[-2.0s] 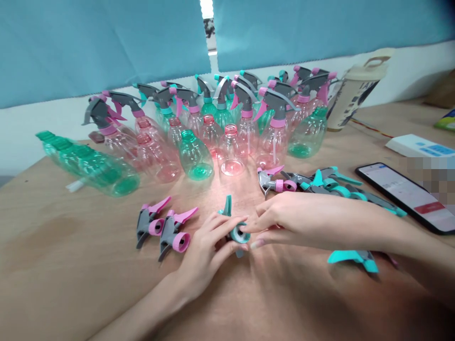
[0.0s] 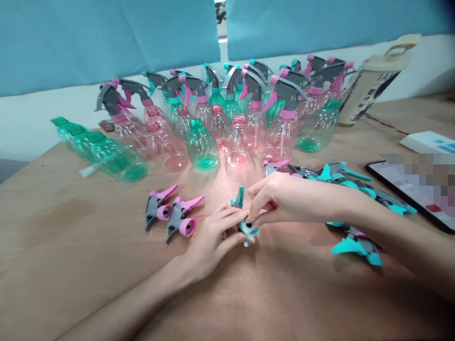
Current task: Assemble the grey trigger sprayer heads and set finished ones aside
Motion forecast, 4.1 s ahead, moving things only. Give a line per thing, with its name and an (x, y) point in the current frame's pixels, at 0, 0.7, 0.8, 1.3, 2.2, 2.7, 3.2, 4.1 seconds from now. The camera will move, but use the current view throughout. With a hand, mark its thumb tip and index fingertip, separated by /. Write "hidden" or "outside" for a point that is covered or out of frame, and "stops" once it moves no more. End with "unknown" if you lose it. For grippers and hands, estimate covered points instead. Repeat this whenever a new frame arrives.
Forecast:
left hand: (252, 235)/(257, 233) (247, 230)/(252, 232) (247, 229)/(250, 233) (245, 230)/(248, 234) (251, 237)/(250, 243) (252, 238)/(252, 238) (252, 239)/(254, 233) (253, 238)/(254, 232)
right hand: (257, 223)/(254, 233) (258, 217)/(253, 228) (259, 216)/(256, 228) (260, 218)/(252, 224) (254, 222)/(257, 234) (261, 207)/(269, 218) (263, 216)/(259, 224) (265, 217)/(261, 227)

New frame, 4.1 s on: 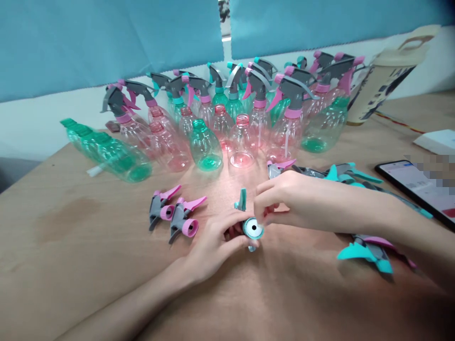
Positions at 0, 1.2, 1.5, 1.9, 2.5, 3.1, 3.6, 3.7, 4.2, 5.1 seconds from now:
left hand: (257, 240)/(258, 234) (253, 240)/(252, 241) (256, 240)/(261, 227) (255, 238)/(261, 225) (252, 235)/(255, 224) (249, 235)/(248, 237) (248, 232)/(254, 224) (250, 234)/(251, 232) (254, 237)/(254, 246) (255, 238)/(254, 247)
right hand: (269, 219)/(264, 229) (266, 218)/(266, 228) (268, 224)/(258, 227) (264, 228)/(255, 226) (256, 223)/(251, 222) (257, 221)/(238, 222) (261, 217)/(254, 218) (264, 217)/(256, 222) (257, 222)/(263, 236) (259, 224)/(262, 238)

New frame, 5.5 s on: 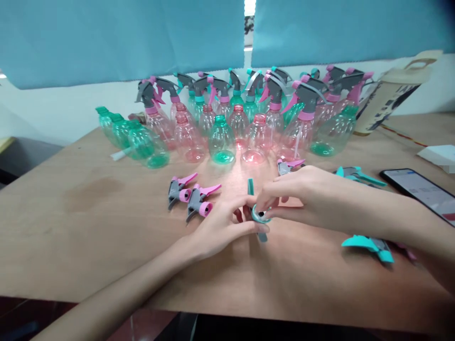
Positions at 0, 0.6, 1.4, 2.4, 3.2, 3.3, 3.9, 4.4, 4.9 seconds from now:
grey sprayer head with teal trigger and collar: (259, 214) (166, 227) (172, 219) stops
grey sprayer head with teal trigger and collar: (370, 245) (370, 245) (355, 229) (244, 204) (236, 198) (237, 199) (241, 205) (244, 209) (245, 210)
left hand: (268, 229)/(269, 215) (178, 237)/(186, 213) (296, 229)/(298, 219) (246, 203)/(253, 184) (243, 197)/(237, 187) (242, 197)/(238, 186) (244, 201)/(247, 186) (247, 204)/(248, 198) (246, 203)/(248, 201)
right hand: (271, 211)/(267, 217) (297, 220)/(290, 205) (336, 218)/(336, 208) (260, 207)/(243, 174) (254, 200)/(250, 199) (253, 199)/(250, 197) (249, 198)/(253, 194) (254, 200)/(255, 206) (256, 201)/(252, 208)

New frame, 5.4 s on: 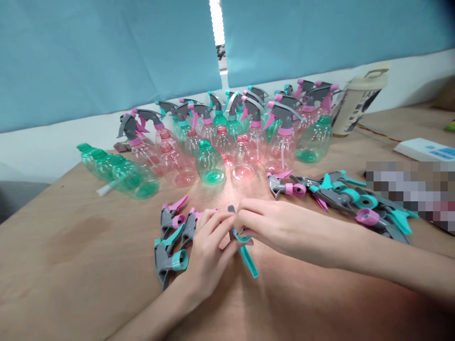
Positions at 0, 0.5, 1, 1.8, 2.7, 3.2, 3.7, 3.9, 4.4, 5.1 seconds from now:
grey sprayer head with teal trigger and collar: (242, 240) (240, 237) (240, 235) (247, 246) (246, 246) (247, 249) (246, 248) (246, 250) (216, 237) (227, 245)
left hand: (242, 231)/(244, 229) (245, 234)/(246, 221) (244, 234)/(243, 219) (254, 248)/(250, 227) (253, 245)/(246, 227) (251, 243)/(245, 232) (253, 246)/(247, 230) (249, 242)/(248, 228) (223, 237)/(222, 215) (230, 236)/(235, 215)
right hand: (257, 229)/(249, 238) (246, 224)/(244, 229) (254, 222)/(252, 226) (253, 232)/(250, 240) (259, 233)/(257, 233) (251, 237)/(259, 239) (256, 238)/(269, 240) (250, 236)/(259, 237) (245, 243)/(248, 247) (261, 261)/(254, 242)

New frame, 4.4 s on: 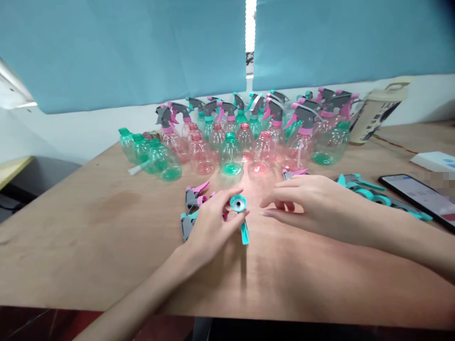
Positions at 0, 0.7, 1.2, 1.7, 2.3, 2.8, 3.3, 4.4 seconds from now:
grey sprayer head with teal trigger and collar: (239, 210) (246, 221) (244, 227) (233, 204) stops
grey sprayer head with pink trigger and collar: (291, 174) (291, 174) (291, 174) (291, 174) (286, 186) (282, 214) (279, 217) (257, 207)
left hand: (245, 211)/(245, 193) (250, 213)/(254, 197) (254, 201)/(259, 192) (306, 189)/(311, 182) (292, 192)/(297, 189) (292, 224)/(296, 214) (289, 227)/(289, 213) (266, 213)/(266, 205)
right hand: (269, 210)/(270, 216) (278, 234)/(271, 220) (246, 250)/(242, 219) (323, 246)/(317, 229) (329, 197)/(322, 189) (302, 192)/(303, 195) (313, 221)/(325, 220) (311, 248)/(284, 222)

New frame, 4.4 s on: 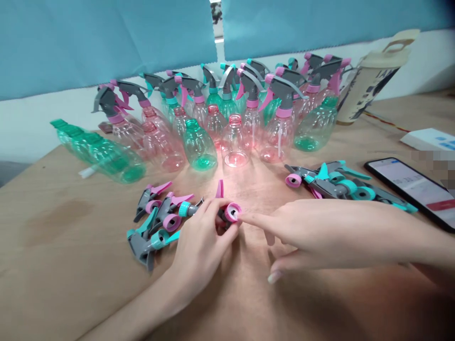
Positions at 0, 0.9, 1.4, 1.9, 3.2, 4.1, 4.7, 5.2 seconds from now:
grey sprayer head with pink trigger and collar: (228, 210) (240, 216) (237, 216) (241, 219) (245, 216) (247, 219) (246, 216) (238, 214)
left hand: (233, 223)/(234, 213) (243, 229)/(250, 213) (247, 227)/(252, 214) (247, 231)/(254, 203) (246, 231)/(253, 217) (243, 233)/(246, 241) (251, 231)/(247, 237) (250, 228)/(245, 226)
right hand: (275, 278)/(250, 237) (271, 259)/(269, 239) (262, 235)/(250, 238) (257, 233)/(256, 240) (255, 222)/(253, 234) (258, 230)/(247, 237) (257, 230)/(248, 234) (246, 224)/(250, 228)

